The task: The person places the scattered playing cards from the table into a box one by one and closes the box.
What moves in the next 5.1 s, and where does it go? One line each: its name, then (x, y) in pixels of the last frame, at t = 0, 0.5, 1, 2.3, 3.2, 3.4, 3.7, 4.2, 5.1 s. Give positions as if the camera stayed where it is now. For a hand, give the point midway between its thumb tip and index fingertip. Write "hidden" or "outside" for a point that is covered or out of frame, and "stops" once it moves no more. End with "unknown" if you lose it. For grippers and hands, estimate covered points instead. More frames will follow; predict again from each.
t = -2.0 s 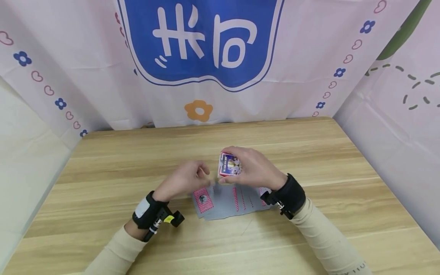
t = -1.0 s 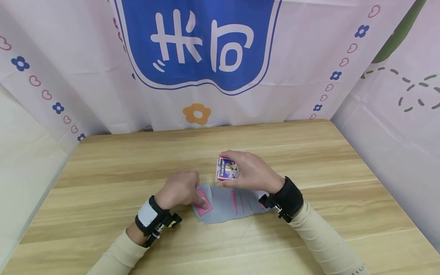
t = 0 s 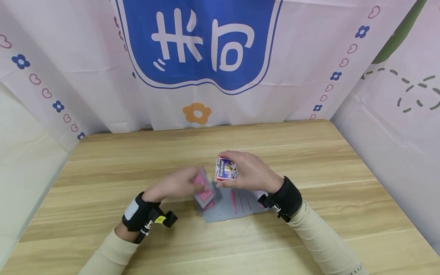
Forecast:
pink-backed playing card: (203, 188) (198, 163) (207, 166) hidden hidden hidden hidden hidden hidden
pink-backed playing card: hidden (204, 198) (204, 198) (204, 198) (206, 198) (205, 196) (204, 181) (202, 164) (219, 166)
left hand: (199, 184) (195, 159) (204, 162) (205, 165) (198, 194) (199, 195) (200, 177) (199, 162) (204, 164)

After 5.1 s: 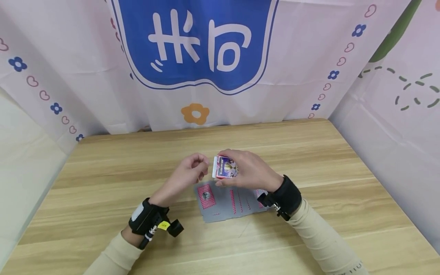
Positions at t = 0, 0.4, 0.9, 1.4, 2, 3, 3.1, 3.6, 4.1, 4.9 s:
pink-backed playing card: (206, 196) (206, 196) (207, 195) (206, 194) (199, 160) (209, 167) (211, 167) (213, 166) (216, 165) hidden
left hand: (202, 164) (209, 170) (205, 193) (202, 192) (193, 154) (204, 162) (203, 161) (203, 167) (204, 161) (205, 179)

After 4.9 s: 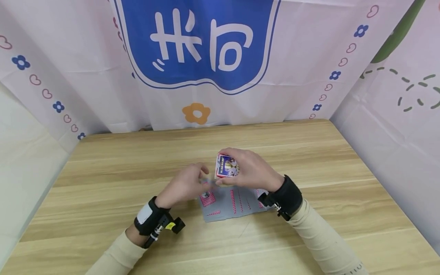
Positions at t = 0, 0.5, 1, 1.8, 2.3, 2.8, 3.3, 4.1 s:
pink-backed playing card: (206, 194) (207, 193) (205, 191) (201, 163) (211, 166) (214, 166) hidden hidden
left hand: (206, 179) (201, 191) (201, 187) (197, 158) (199, 156) (200, 172) (205, 167) (202, 192)

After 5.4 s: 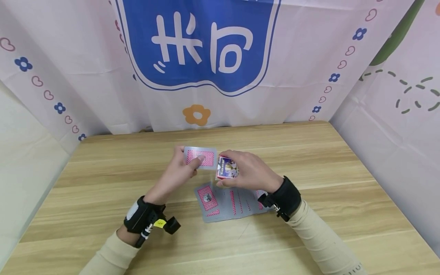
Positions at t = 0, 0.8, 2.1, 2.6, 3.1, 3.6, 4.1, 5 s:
purple and red card box: (228, 168) (229, 167) (227, 170) (229, 167) (230, 167) (238, 171) (237, 172) (234, 173)
pink-backed playing card: (201, 158) (213, 166) hidden hidden hidden hidden hidden hidden
pink-backed playing card: (208, 198) (208, 198) (208, 198) (209, 198) (206, 194) (208, 167) (212, 170) (223, 173)
left hand: (191, 153) (199, 162) (205, 169) (205, 196) (203, 194) (202, 160) (206, 163) (216, 176)
right hand: (213, 170) (213, 170) (212, 172) (214, 169) (216, 169) (222, 173) (220, 174) (218, 176)

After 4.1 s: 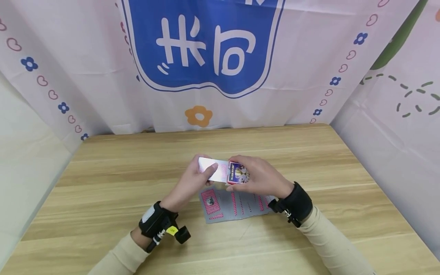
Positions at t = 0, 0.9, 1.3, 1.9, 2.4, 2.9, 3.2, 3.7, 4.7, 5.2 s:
pink-backed playing card: (214, 170) (225, 174) hidden hidden hidden hidden hidden hidden hidden hidden
pink-backed playing card: (210, 202) (210, 202) (210, 202) (211, 201) (210, 168) (212, 166) (211, 166) (214, 168) (225, 171) (225, 173)
left hand: (208, 163) (218, 177) (214, 172) (206, 197) (204, 166) (204, 161) (204, 160) (207, 163) (213, 172) (218, 174)

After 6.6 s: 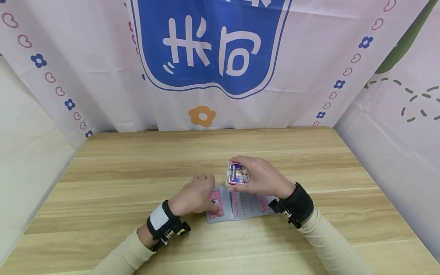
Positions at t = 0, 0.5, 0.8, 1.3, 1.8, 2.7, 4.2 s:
pink-backed playing card: (216, 203) (217, 201) (211, 164) (215, 165) (221, 171) (227, 172) hidden
left hand: (212, 200) (214, 195) (203, 160) (206, 159) (214, 166) (218, 171) (214, 194)

